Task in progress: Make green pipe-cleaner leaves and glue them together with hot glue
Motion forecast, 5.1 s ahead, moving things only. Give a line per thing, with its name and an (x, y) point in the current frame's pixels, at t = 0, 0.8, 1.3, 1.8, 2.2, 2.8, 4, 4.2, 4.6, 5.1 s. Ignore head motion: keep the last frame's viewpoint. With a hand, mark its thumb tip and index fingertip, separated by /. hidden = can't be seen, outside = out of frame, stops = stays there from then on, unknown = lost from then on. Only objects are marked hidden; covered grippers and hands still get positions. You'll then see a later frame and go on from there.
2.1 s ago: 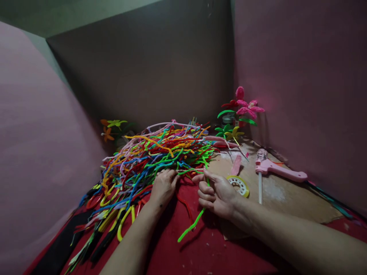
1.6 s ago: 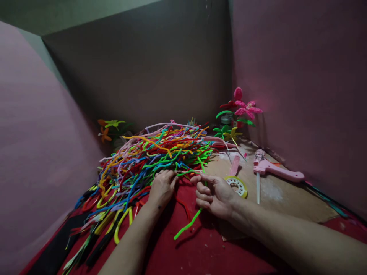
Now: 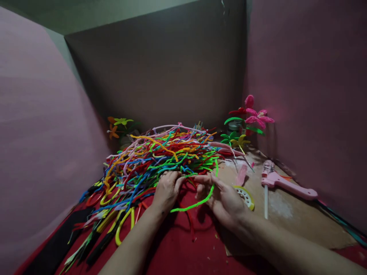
bunch of bright green pipe cleaners: (210, 194) (196, 187) (186, 173) (185, 178) (186, 179) (187, 182) (217, 205) (220, 204) (216, 205) (221, 177)
left hand: (184, 178)/(184, 177) (185, 177)/(187, 177) (174, 169)/(176, 168) (163, 165)/(167, 168) (161, 164)/(165, 167) (164, 164)/(168, 168) (177, 157)/(180, 157) (178, 156)/(180, 157) (194, 167)/(197, 167) (176, 196)/(187, 189)
right hand: (209, 174)/(200, 179) (200, 181)/(196, 183) (206, 177)/(203, 175) (202, 184)/(198, 180) (202, 184)/(197, 183) (204, 180)/(201, 177) (202, 181)/(198, 183) (204, 178)/(200, 185) (206, 172)/(199, 177) (217, 161)/(215, 170)

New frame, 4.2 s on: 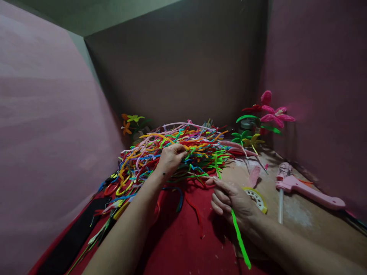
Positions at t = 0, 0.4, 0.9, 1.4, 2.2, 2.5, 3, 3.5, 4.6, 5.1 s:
bunch of bright green pipe cleaners: (230, 205) (225, 205) (232, 178) (228, 204) (197, 202) (213, 208) (239, 192) (237, 192) (232, 193) (229, 187)
pale pink pipe cleaner: (186, 123) (186, 123) (186, 123) (186, 123) (186, 123) (186, 123) (186, 123) (186, 123) (206, 141) (218, 151)
left hand: (188, 153)/(189, 154) (204, 165)/(207, 166) (185, 192)/(196, 187) (167, 147)/(166, 152) (191, 209)/(194, 212) (182, 186)/(189, 176) (162, 157)/(167, 154) (187, 179)/(190, 162) unknown
right hand: (214, 177)/(209, 184) (216, 171)/(209, 176) (228, 161)/(226, 170) (218, 173)/(215, 179) (185, 179)/(182, 182) (194, 184)/(195, 190) (226, 165)/(225, 168) (230, 160)/(228, 166) (224, 166)/(222, 168) (221, 166)/(219, 167)

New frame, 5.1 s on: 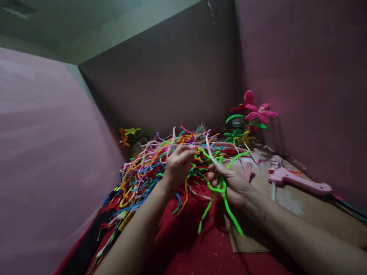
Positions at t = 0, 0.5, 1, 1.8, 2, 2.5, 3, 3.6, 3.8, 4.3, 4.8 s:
bunch of bright green pipe cleaners: (221, 186) (216, 189) (217, 187) (220, 197) (220, 199) (222, 196) (225, 182) (225, 182) (224, 185) (223, 187) (222, 190)
pale pink pipe cleaner: (210, 153) (209, 158) (209, 155) (207, 157) (206, 156) (191, 146) (197, 154) (204, 167) (204, 167) (188, 155) (184, 138)
left hand: (193, 155)/(197, 153) (209, 196)/(217, 194) (188, 179)/(192, 177) (202, 173)/(212, 163) (199, 173)/(213, 164) (182, 162)/(186, 164) unknown
right hand: (213, 167)/(211, 168) (204, 172)/(202, 171) (207, 171)/(203, 172) (204, 182)/(203, 184) (203, 185)/(205, 190) (208, 174)/(208, 178) (221, 159)/(221, 161) (223, 158)/(222, 161) (222, 162)/(220, 163) (221, 164)/(220, 167) (219, 166)/(216, 168)

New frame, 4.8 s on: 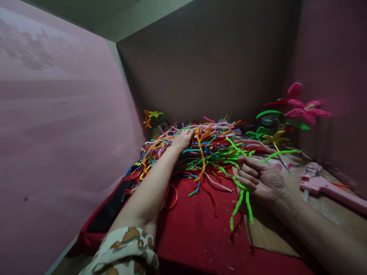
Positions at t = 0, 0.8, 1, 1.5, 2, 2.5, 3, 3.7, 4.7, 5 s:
bunch of bright green pipe cleaners: (245, 183) (243, 184) (244, 185) (242, 185) (244, 182) (242, 183) (245, 175) (249, 177) (251, 173) (252, 176)
pale pink pipe cleaner: (206, 127) (212, 152) (212, 152) (215, 153) (208, 143) (201, 135) stops
left hand: (193, 140)/(199, 132) (186, 155)/(189, 156) (196, 170)/(200, 168) (231, 165)/(228, 173) unknown
right hand: (244, 159)/(242, 160) (242, 161)/(241, 162) (240, 163)/(239, 164) (240, 161)/(238, 162) (243, 159)/(242, 160) (243, 156)/(240, 158) (243, 156)/(240, 157) (244, 154)/(243, 156) (252, 149)/(250, 155) (254, 147)/(253, 152)

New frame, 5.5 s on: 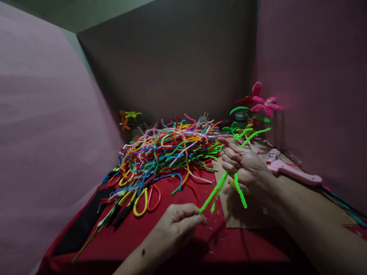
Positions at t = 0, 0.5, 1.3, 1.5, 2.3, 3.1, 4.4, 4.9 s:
bunch of bright green pipe cleaners: (231, 170) (227, 174) (222, 179) (221, 181) (210, 183) (212, 176) (231, 167) (218, 171)
left hand: (204, 218)/(205, 228) (188, 188)/(192, 200) (181, 161)/(180, 161) (188, 162)/(187, 160) (191, 157)/(191, 160) (193, 169)/(194, 173) (189, 172)/(192, 175) (224, 183)/(225, 183)
right hand: (227, 142)/(221, 139) (223, 150)/(218, 149) (217, 157)/(213, 156) (215, 159)/(211, 158) (200, 165)/(196, 164) (204, 157)/(202, 158) (225, 140)/(227, 141) (219, 146)/(214, 155)

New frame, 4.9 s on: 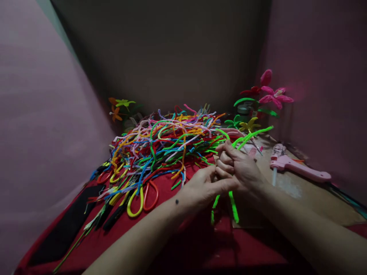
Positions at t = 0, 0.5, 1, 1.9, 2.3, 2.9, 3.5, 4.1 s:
bunch of bright green pipe cleaners: (228, 168) (224, 164) (223, 159) (188, 161) (192, 162) (212, 148) stops
single bright green pipe cleaner: hidden hidden hidden hidden (216, 157) (220, 155) (206, 153) (204, 163)
left hand: (234, 181)/(234, 181) (223, 180)/(223, 186) (213, 169)/(206, 182) (177, 176)/(172, 187) (184, 176)/(181, 186) (208, 173)/(212, 175) (207, 148)/(208, 153) (208, 158)/(211, 159)
right hand: (227, 139)/(221, 149) (222, 143)/(217, 141) (224, 141)/(222, 143) (220, 149)/(220, 157) (204, 161)/(206, 173) (211, 157)/(210, 163) (207, 169)/(207, 171) (203, 175)/(202, 181)

